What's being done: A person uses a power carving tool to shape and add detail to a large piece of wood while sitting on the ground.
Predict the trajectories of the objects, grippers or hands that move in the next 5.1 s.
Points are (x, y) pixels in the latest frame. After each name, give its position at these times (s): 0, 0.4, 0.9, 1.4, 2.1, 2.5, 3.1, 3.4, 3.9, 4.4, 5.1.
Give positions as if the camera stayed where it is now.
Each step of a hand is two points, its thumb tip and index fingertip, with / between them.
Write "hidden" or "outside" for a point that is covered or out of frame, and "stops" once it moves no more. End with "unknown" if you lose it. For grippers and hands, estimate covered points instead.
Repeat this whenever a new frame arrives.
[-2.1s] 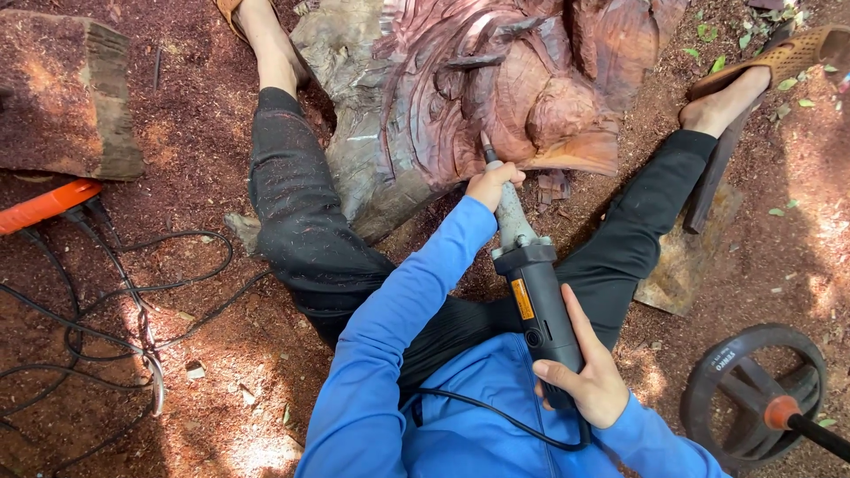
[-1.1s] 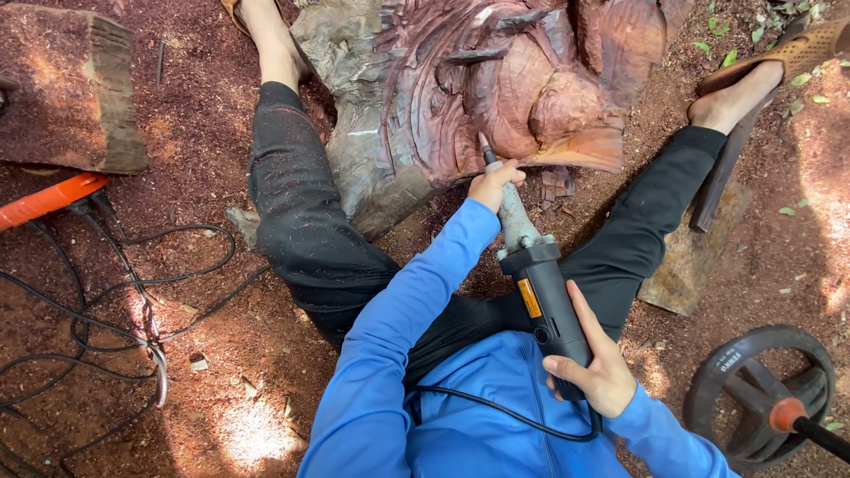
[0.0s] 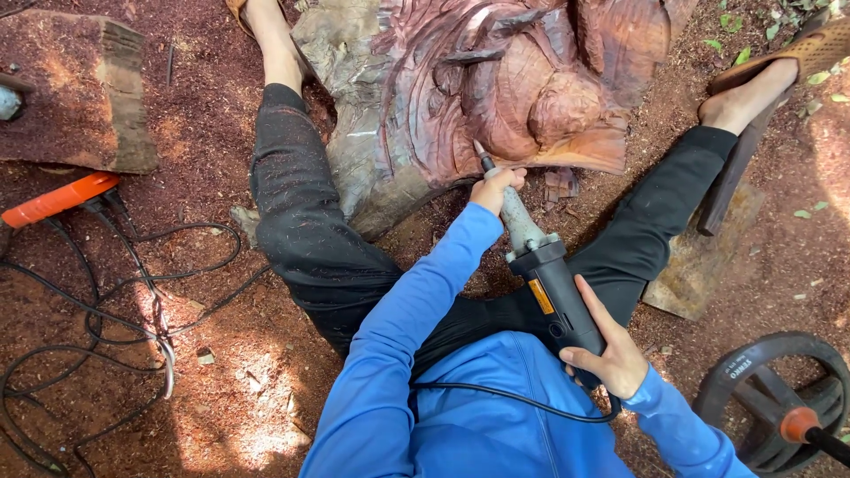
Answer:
black and grey power carving grinder: (542, 274) (545, 273) (549, 273) (562, 270) (562, 249) stops
left hand: (513, 178)/(520, 170) (511, 181)/(519, 172) (512, 183)/(518, 172) (521, 188)/(529, 183) (526, 163)/(528, 166) (521, 170)/(527, 163) (516, 177)/(514, 171) stops
right hand: (568, 359)/(577, 276) (571, 358)/(577, 276) (581, 356)/(583, 273) (603, 353)/(599, 271) (590, 335)/(599, 262) (599, 336)/(601, 259) (605, 336)/(601, 259) stops

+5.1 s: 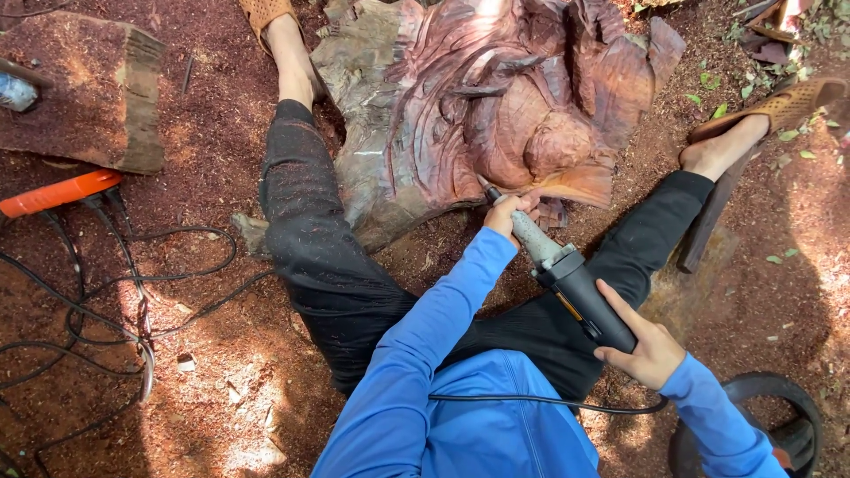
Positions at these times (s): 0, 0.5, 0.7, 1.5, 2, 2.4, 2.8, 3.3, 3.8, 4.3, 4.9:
black and grey power carving grinder: (563, 274) (566, 274) (567, 275) (566, 254) (571, 257) (564, 264) (543, 276) (538, 284) stops
left hand: (519, 204)/(523, 200) (522, 207)/(531, 200) (523, 209)/(536, 195) (543, 156)/(541, 165) (544, 161)/(544, 170) (532, 174)/(539, 176) (526, 184)/(525, 191) (526, 190)/(526, 195) stops
right hand: (606, 358)/(601, 281) (611, 358)/(604, 283) (612, 357)/(604, 284) (590, 337)/(604, 266) (594, 340)/(610, 264) (594, 360)/(604, 273) (566, 369)/(585, 288) (551, 376)/(578, 296) stops

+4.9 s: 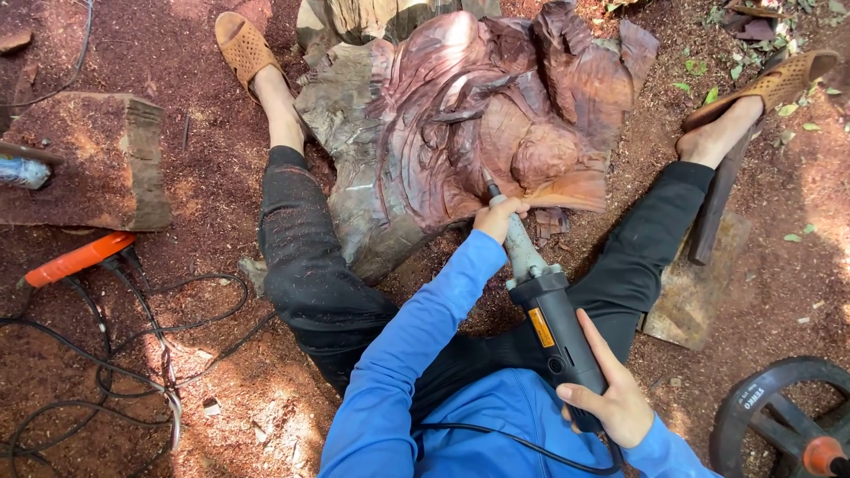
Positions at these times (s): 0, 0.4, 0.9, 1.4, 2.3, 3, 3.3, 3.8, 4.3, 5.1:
black and grey power carving grinder: (543, 300) (540, 300) (539, 301) (537, 312) (535, 311) (534, 306) (535, 306) (525, 303) (519, 298) (534, 312)
left hand: (519, 204)/(521, 208) (516, 205)/(519, 208) (514, 207)/(518, 209) (514, 218)/(521, 205) (513, 216)/(514, 205) (512, 212)/(516, 203) (512, 214)/(515, 202) (502, 212)/(504, 202) (493, 214)/(501, 202) (507, 220)/(511, 218)
right hand: (562, 393)/(581, 310) (559, 395)/(577, 308) (554, 397)/(576, 309) (562, 415)/(577, 329) (554, 408)/(572, 325) (553, 402)/(572, 317) (555, 402)/(571, 317) (548, 402)/(562, 316) (552, 403)/(568, 323) (553, 409)/(569, 322)

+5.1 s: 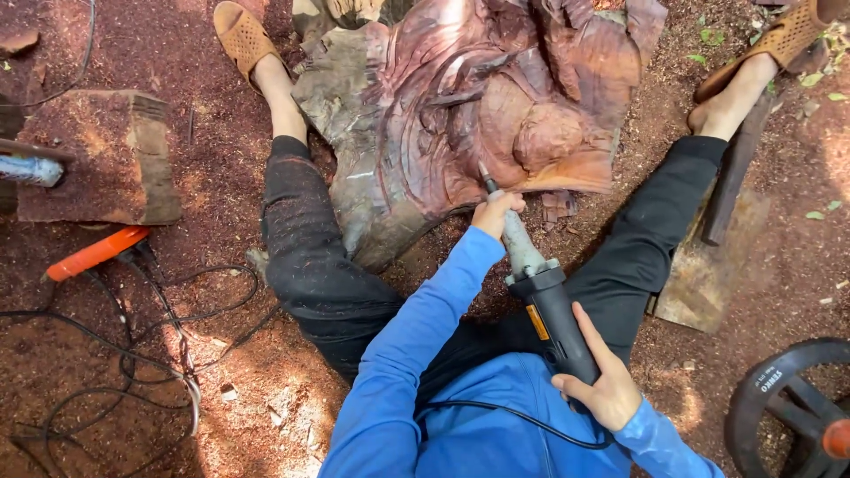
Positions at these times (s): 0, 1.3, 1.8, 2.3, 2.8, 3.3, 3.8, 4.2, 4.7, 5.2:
black and grey power carving grinder: (542, 292) (549, 293) (549, 295) (555, 291) (558, 286) (561, 283) (565, 276) (565, 274) (567, 272) (576, 264)
left hand: (514, 201)/(519, 198) (518, 202)/(522, 198) (519, 207)/(522, 197) (521, 208)/(523, 195) (521, 209)/(522, 192) (521, 209)/(522, 190) (522, 204)/(523, 193) (521, 204)/(523, 193) (521, 200)/(525, 196) (547, 192)/(542, 193)
right hand: (560, 389)/(577, 302) (570, 387)/(583, 302) (573, 387)/(585, 301) (587, 383)/(591, 299) (594, 376)/(594, 295) (599, 369)/(598, 292) (609, 354)/(602, 283) (608, 353)/(600, 281) (608, 350)/(602, 278) (615, 336)/(599, 268)

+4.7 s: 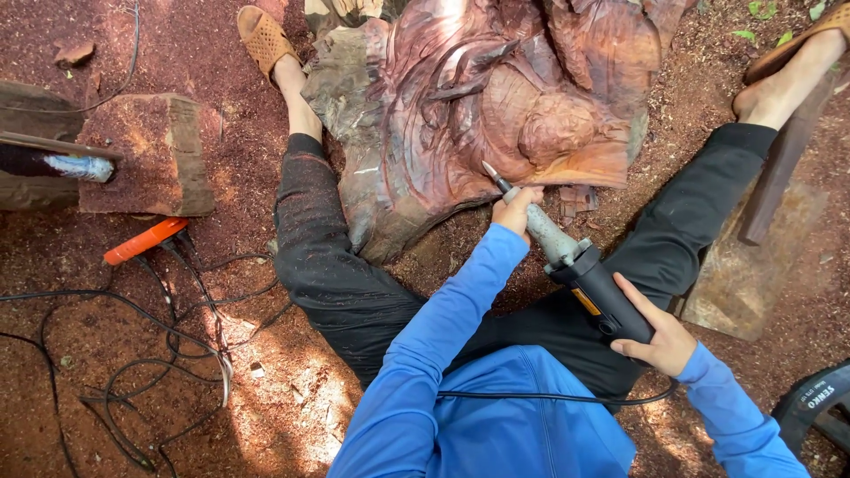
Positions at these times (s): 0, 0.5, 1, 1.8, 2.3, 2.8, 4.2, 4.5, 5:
black and grey power carving grinder: (579, 268) (591, 260) (570, 248) (589, 277) (591, 280) (592, 282) (601, 236) (598, 245) (601, 253)
left hand: (532, 193)/(538, 189) (560, 185)/(556, 186) (557, 172)/(550, 168) (548, 196)/(555, 183) (548, 206)/(555, 182) (548, 211)/(558, 188) (545, 165)/(542, 163) (545, 170)/(545, 169) (550, 178)/(551, 174)
right hand: (621, 350)/(616, 275) (632, 336)/(616, 265) (612, 352)/(575, 295) (627, 373)/(631, 291) (632, 376)/(631, 294) (639, 374)/(634, 293) (661, 340)/(645, 244) (650, 349)/(642, 254) (646, 355)/(641, 263)

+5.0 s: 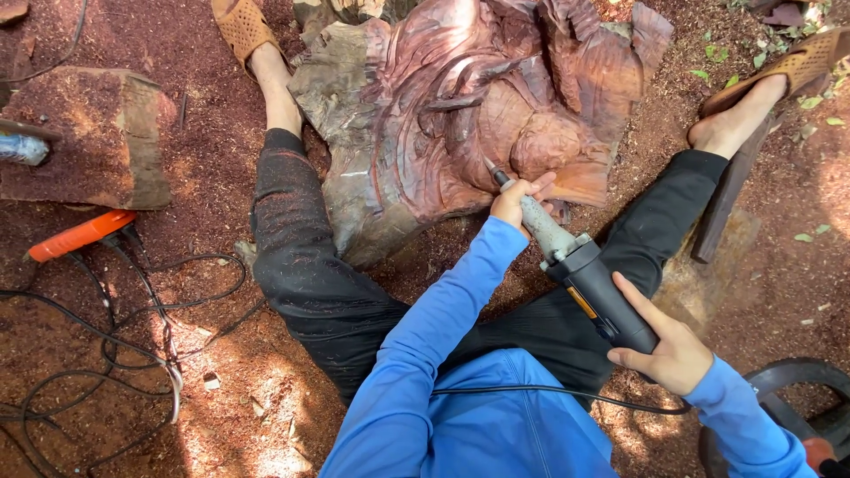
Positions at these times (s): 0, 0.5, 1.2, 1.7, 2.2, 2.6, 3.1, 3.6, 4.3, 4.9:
black and grey power carving grinder: (576, 264) (581, 267) (587, 267) (576, 269) (532, 236) (530, 220) (528, 218) (532, 220) (536, 212) (536, 212)
left hand: (529, 189)/(530, 184) (533, 191)/(543, 179) (539, 195)/(541, 184) (543, 192)/(549, 187) (536, 137)/(531, 146) (542, 117)/(528, 134) (535, 113)/(530, 131) (544, 128)/(534, 135) (539, 116)/(538, 123) (535, 113)/(535, 117)
right hand: (617, 363)/(615, 275) (624, 361)/(619, 278) (635, 357)/(626, 277) (605, 364)/(613, 285) (541, 320)/(569, 240) (536, 302)/(566, 223) (537, 301)/(564, 222) (538, 307)/(566, 225) (544, 300)/(572, 217) (548, 298)/(572, 216)

